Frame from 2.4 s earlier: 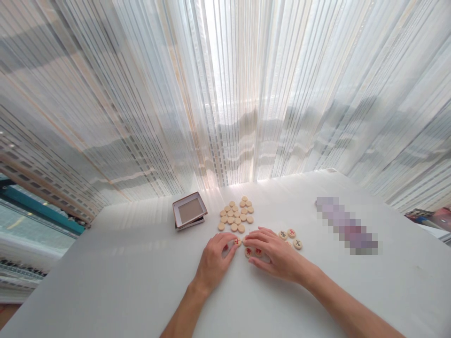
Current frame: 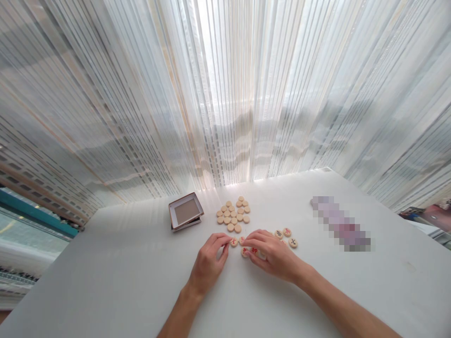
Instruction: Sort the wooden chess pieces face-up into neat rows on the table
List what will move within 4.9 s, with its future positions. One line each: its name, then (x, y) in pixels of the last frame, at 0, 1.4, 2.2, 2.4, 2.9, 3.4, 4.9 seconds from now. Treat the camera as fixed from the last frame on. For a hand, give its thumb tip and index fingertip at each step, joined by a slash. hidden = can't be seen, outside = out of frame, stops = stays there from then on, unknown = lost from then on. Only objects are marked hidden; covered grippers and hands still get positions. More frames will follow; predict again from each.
left hand: (227, 245)/(233, 240) (239, 255)/(245, 246) (237, 255)/(242, 249) (237, 256)/(243, 250) (239, 257)/(244, 250) stops

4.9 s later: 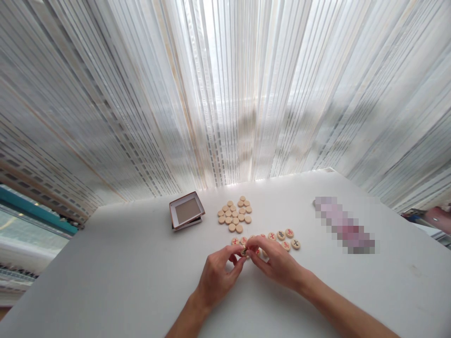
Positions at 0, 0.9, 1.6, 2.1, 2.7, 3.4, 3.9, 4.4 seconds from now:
left hand: (243, 260)/(245, 249) (240, 256)/(240, 252) (240, 257)/(243, 249) (240, 259)/(243, 246) (239, 259)/(247, 255) (244, 256)/(242, 247) (242, 253)/(243, 255) (239, 250)/(243, 257)

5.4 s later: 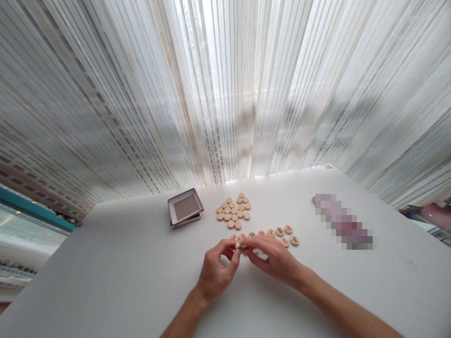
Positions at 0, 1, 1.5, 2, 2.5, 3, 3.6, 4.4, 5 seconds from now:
round wooden chess piece, black character: (239, 245) (231, 239) (234, 251) stops
round wooden chess piece, red character: (247, 215) (247, 215) (247, 215) (247, 215) (247, 215) (247, 215) (251, 216) (257, 217) (240, 246)
left hand: (240, 251)/(242, 246) (230, 241)/(230, 238) (234, 253)/(237, 251) (234, 252)/(236, 250) (235, 255)/(235, 254) (234, 256)/(236, 253) (233, 249)/(234, 249) (234, 249)/(236, 249) (235, 250)/(238, 244)
right hand: (249, 252)/(241, 246) (254, 242)/(246, 236) (254, 243)/(246, 239) (253, 244)/(246, 242) (254, 241)/(247, 238) (256, 226)/(250, 212) (256, 227)/(251, 222) (260, 229)/(254, 223) (248, 256)/(235, 257)

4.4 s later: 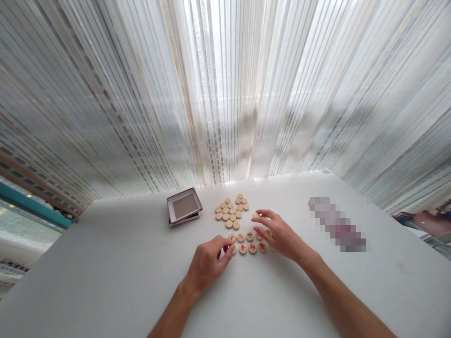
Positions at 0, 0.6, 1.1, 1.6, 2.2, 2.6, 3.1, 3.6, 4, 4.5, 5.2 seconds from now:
round wooden chess piece, red character: (255, 217) (238, 244) (237, 246) (237, 246) (238, 249) (236, 253) (236, 255) (237, 258) stops
left hand: (232, 247)/(233, 248) (233, 249)/(236, 243) (234, 250)/(235, 247) (235, 252)/(237, 247) (237, 255)/(238, 248) (240, 261)/(239, 259) (240, 263)/(240, 257) (239, 262)/(235, 269) (239, 262)/(232, 271) (239, 264)/(235, 271) (240, 267)/(236, 271)
right hand: (257, 229)/(252, 223) (246, 255)/(233, 255) (245, 256)/(233, 256) (246, 253)/(239, 254) (245, 256)/(240, 251) (243, 268)/(235, 264) (246, 271)/(237, 266) (246, 271)/(235, 262) (247, 272)/(236, 265) (248, 272)/(236, 265) (250, 273)/(239, 267)

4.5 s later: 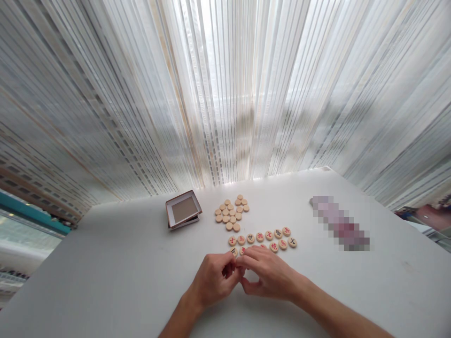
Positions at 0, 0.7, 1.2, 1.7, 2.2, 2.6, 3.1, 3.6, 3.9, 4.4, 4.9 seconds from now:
round wooden chess piece, red character: (237, 264) (239, 264) (244, 265) (240, 261) (241, 260) (239, 260) (240, 259) (238, 259) (238, 259) (238, 258) (248, 241)
left hand: (240, 268)/(236, 276) (241, 271)/(237, 276) (241, 265)/(242, 270) (237, 261)/(239, 270) (237, 260)/(241, 266) (239, 260)/(232, 269) (237, 257)/(236, 268) (237, 257)/(234, 269) (236, 258)/(236, 268) (236, 261)/(236, 268) (237, 263)/(239, 258)
right hand: (249, 277)/(237, 269) (251, 277)/(240, 271) (244, 271)/(238, 266) (242, 266)/(240, 260) (245, 267)/(232, 256) (245, 267)/(230, 256) (244, 265)/(232, 252) (243, 266)/(232, 253) (243, 266)/(232, 255) (242, 266)/(234, 255) (253, 242)/(248, 241)

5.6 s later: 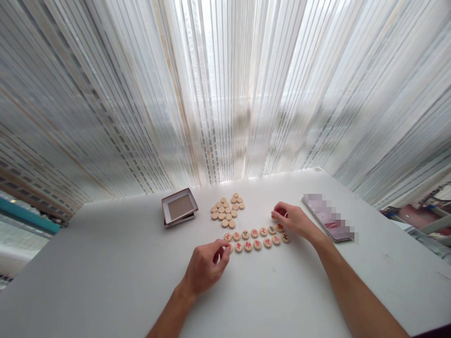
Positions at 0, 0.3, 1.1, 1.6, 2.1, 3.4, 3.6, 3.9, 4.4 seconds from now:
round wooden chess piece: (232, 223) (232, 223) (232, 223) (232, 223) (232, 223) (242, 219) (249, 218) (254, 219) (233, 239)
left hand: (228, 249)/(230, 249) (227, 249)/(230, 249) (228, 249)/(230, 251) (227, 246)/(229, 249) (227, 241)/(229, 239) (226, 241)/(229, 236) (227, 241)/(230, 236) (227, 241)/(230, 237) (230, 247)/(232, 240)
right hand: (274, 212)/(275, 215) (274, 214)/(277, 217) (273, 213)/(281, 217) (255, 222)/(252, 220) (236, 242)/(229, 226) (243, 226)/(239, 223) (250, 220)/(246, 217) (254, 218)/(251, 219) (242, 247)/(236, 246)

